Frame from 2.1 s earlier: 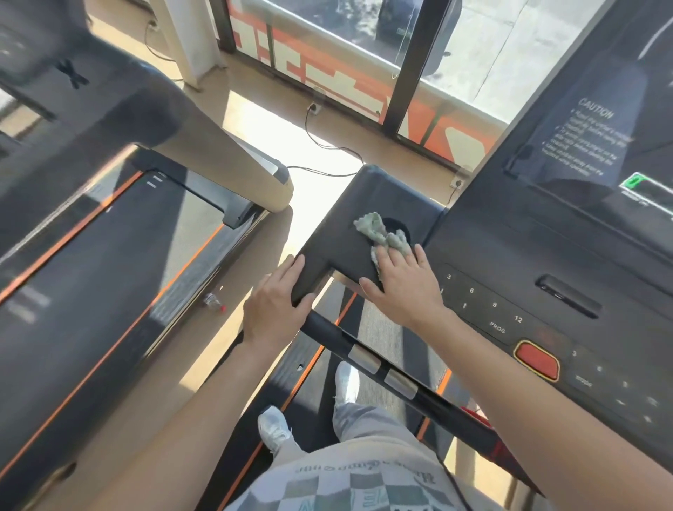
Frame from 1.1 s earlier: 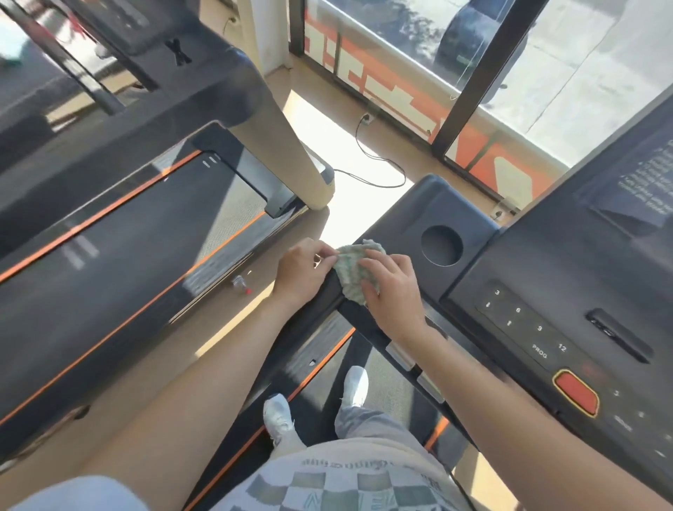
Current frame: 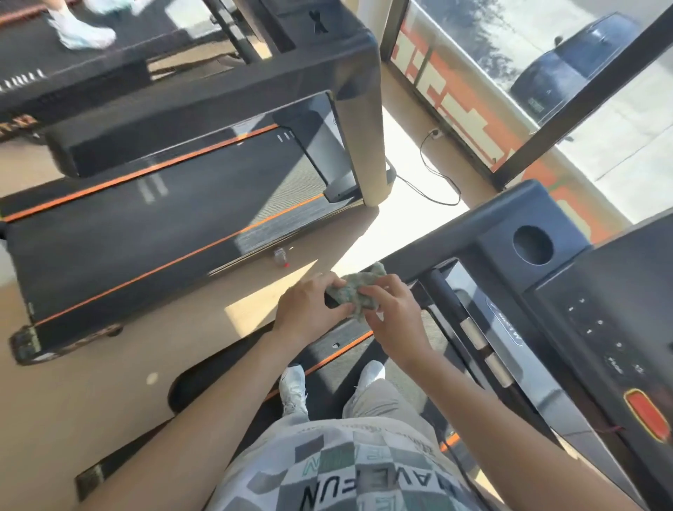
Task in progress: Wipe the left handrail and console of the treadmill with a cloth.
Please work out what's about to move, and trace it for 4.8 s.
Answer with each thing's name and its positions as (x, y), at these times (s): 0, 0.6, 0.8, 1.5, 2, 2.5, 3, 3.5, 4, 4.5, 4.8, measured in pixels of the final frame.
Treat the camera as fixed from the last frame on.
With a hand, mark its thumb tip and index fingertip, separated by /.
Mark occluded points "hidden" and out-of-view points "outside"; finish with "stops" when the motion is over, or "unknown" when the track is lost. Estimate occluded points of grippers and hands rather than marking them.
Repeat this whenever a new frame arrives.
green cleaning cloth: (356, 290) (255, 346) (214, 369) (171, 407) (197, 377) (279, 330) (391, 265) (465, 221) (472, 209) (425, 233) (393, 250)
left hand: (354, 303)/(343, 284) (258, 368)/(241, 350) (223, 393)/(203, 383) (163, 416)/(168, 407) (194, 385)/(185, 363) (276, 341)/(273, 315) (386, 277)/(383, 255) (464, 231)/(463, 211) (481, 205)/(482, 202) (428, 237)/(436, 227) (393, 257)/(403, 242)
right hand: (364, 310)/(361, 292) (279, 365)/(267, 343) (243, 380)/(229, 362) (171, 419)/(156, 407) (219, 373)/(203, 362) (297, 338)/(294, 323) (409, 275)/(407, 265) (472, 243)/(478, 219) (464, 225)/(485, 207) (446, 236)/(460, 221) (434, 240)/(451, 225)

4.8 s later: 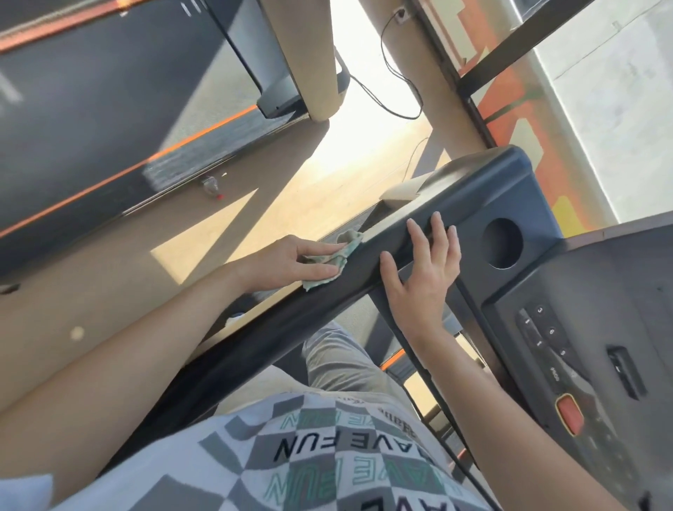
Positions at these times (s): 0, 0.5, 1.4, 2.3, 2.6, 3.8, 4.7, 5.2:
green cleaning cloth: (334, 259) (363, 240) (285, 304) (154, 399) (78, 453) (227, 442) (315, 332) (328, 314)
left hand: (334, 271)/(348, 247) (369, 254)/(375, 230) (278, 313)/(275, 300) (143, 419)/(129, 406) (64, 474)/(51, 466) (214, 468)/(206, 442) (224, 387)/(241, 360) (211, 391)/(234, 362)
right hand: (388, 249)/(410, 222) (387, 249)/(409, 223) (288, 294)/(286, 291) (151, 417)/(151, 392) (64, 488)/(70, 449) (266, 431)/(263, 434) (313, 338)/(334, 318) (332, 317)/(338, 304)

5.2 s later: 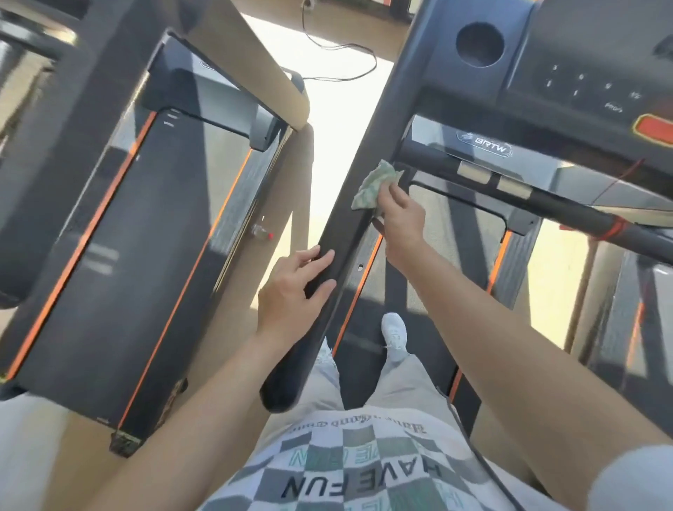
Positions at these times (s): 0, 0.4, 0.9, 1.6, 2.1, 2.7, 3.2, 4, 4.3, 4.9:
green cleaning cloth: (374, 186) (333, 289) (360, 216) (312, 360) (290, 407) (302, 360) (329, 397) (326, 357) (332, 337) (331, 341)
left hand: (328, 281)/(330, 253) (307, 304)/(309, 276) (298, 332)/(298, 298) (287, 355)/(289, 324) (287, 355)/(289, 321) (287, 357)/(289, 321) (285, 354)/(289, 321) (284, 354)/(288, 322) (297, 363)/(289, 324) (299, 365)/(286, 328)
right hand: (377, 181)/(379, 179) (334, 295)/(344, 276) (364, 218)/(366, 208) (311, 369)/(320, 340) (280, 418)/(285, 400) (304, 367)/(315, 340) (333, 404)/(335, 388) (351, 323)/(321, 332) (353, 307)/(329, 314) (349, 299)/(322, 320)

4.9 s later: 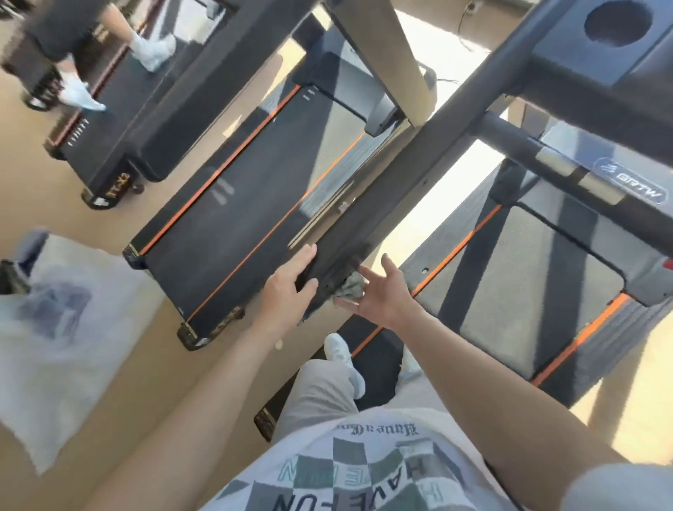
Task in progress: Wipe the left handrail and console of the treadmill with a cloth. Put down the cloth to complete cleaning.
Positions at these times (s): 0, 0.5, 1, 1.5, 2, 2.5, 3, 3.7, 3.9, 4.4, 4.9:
green cleaning cloth: (351, 287) (406, 225) (445, 184) (383, 254) (327, 311) (362, 334) (425, 430) outside outside outside outside
left hand: (311, 281)/(313, 247) (313, 280)/(314, 246) (315, 277)/(315, 246) (314, 277)/(313, 245) (313, 279)/(313, 247) (359, 354)/(366, 323) (434, 428)/(429, 415) outside outside outside outside
right hand: (381, 256)/(351, 267) (439, 206)/(409, 209) (478, 161)/(452, 167) (406, 232)/(383, 244) (329, 316)/(322, 307) (372, 324)/(365, 327) (457, 433)/(424, 430) outside outside outside outside

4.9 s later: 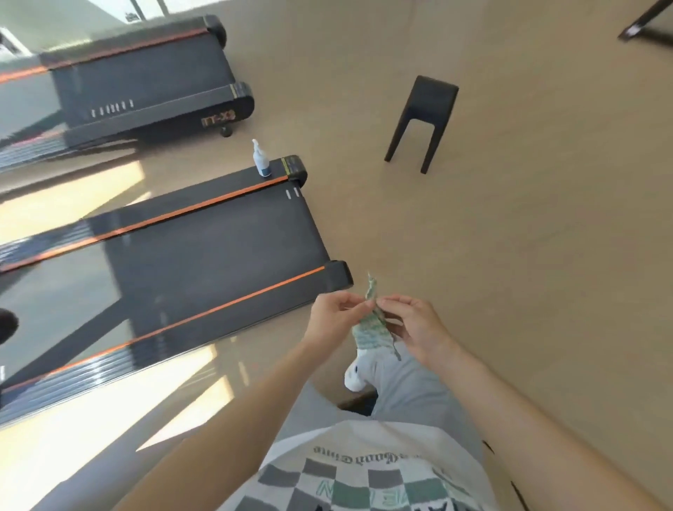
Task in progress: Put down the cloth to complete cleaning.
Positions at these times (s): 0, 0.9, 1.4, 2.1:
green cleaning cloth: (372, 321) (396, 126) (349, 69) (236, 89)
left hand: (373, 302)/(370, 309) (382, 125)/(385, 124) (338, 79)/(341, 72) (240, 103)/(233, 103)
right hand: (378, 306)/(373, 306) (397, 114)/(399, 113) (359, 63)/(357, 59) (243, 78)/(242, 75)

